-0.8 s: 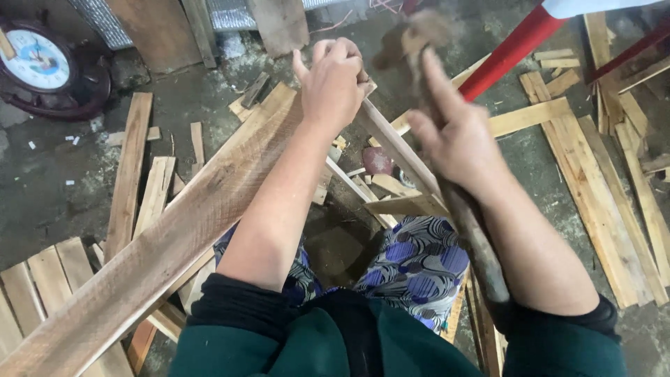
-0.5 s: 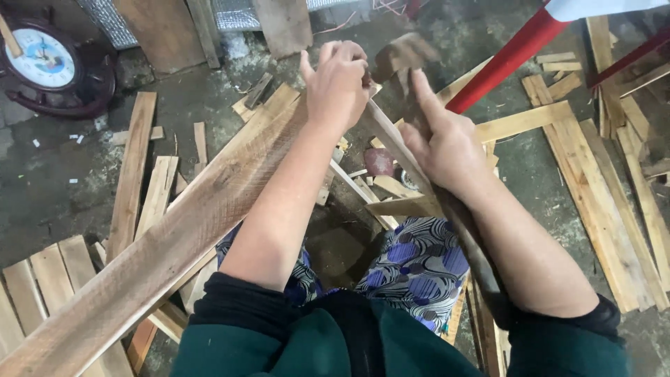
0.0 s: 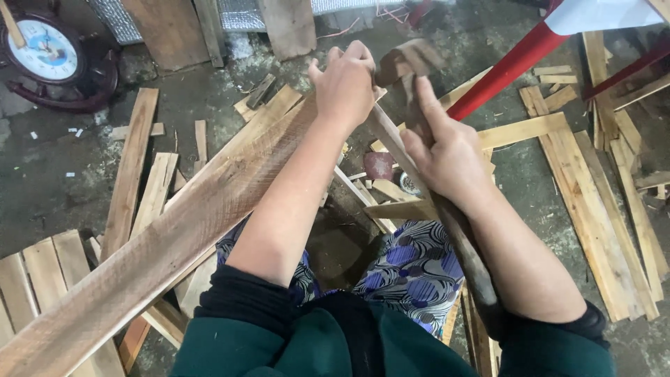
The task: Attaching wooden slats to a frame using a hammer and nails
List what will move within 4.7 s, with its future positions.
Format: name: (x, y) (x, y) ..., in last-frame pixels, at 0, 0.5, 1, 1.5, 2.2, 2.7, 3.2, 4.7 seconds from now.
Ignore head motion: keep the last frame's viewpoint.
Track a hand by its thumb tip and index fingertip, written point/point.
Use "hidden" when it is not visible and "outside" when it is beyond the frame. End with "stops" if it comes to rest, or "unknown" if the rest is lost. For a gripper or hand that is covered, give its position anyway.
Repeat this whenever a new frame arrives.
claw hammer with wooden handle: (438, 186) (436, 185) (448, 173) (438, 179) (451, 184) (460, 167) (443, 187) (455, 176)
left hand: (379, 88)/(369, 94) (359, 108)/(366, 105) (356, 110)/(372, 92) (359, 104)/(368, 95) (380, 84)/(375, 86) (373, 89)/(370, 89) stops
right hand: (411, 134)/(424, 75) (409, 134)/(423, 78) (421, 129)/(443, 62) (412, 135)/(430, 75) (430, 134)/(450, 75) (431, 112)/(462, 48) (424, 125)/(435, 72) (426, 123)/(452, 56)

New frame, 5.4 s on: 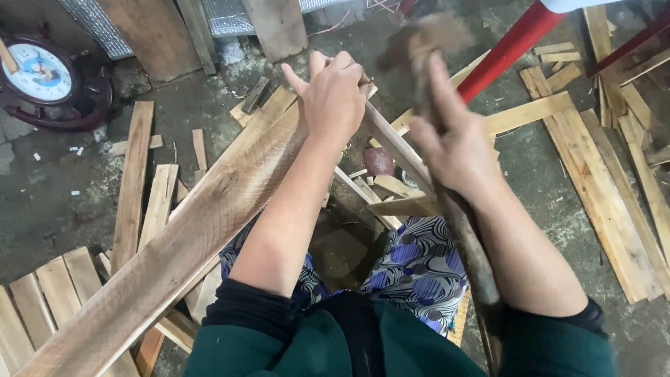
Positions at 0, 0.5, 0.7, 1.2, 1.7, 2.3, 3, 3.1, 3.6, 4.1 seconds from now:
claw hammer with wooden handle: (445, 176) (448, 179) (434, 186) (445, 183) (448, 198) (450, 203) (459, 199) (458, 195) (457, 199) (443, 183)
long wide wooden plank: (186, 230) (187, 231) (186, 235) (189, 233) (190, 239) (190, 234) (219, 215) (219, 216) (208, 221) (189, 234)
wooden frame: (404, 160) (404, 160) (404, 160) (404, 160) (404, 160) (402, 155) (418, 157) (418, 155) (413, 154) (406, 149)
left hand: (361, 86)/(359, 94) (359, 88)/(361, 97) (358, 88)/(360, 93) (357, 87)/(365, 100) (364, 126)/(341, 64) (320, 121)/(338, 65) (330, 125)/(366, 80) (331, 127)/(368, 83) (362, 115)/(367, 81) (345, 116)/(362, 83)
right hand: (416, 125)/(437, 55) (418, 127)/(438, 60) (410, 130)/(422, 70) (414, 129)/(434, 63) (422, 146)/(446, 94) (412, 157)/(430, 139) (422, 154)/(439, 139) (422, 154)/(438, 136) (424, 153)/(440, 140) (411, 141)/(434, 75)

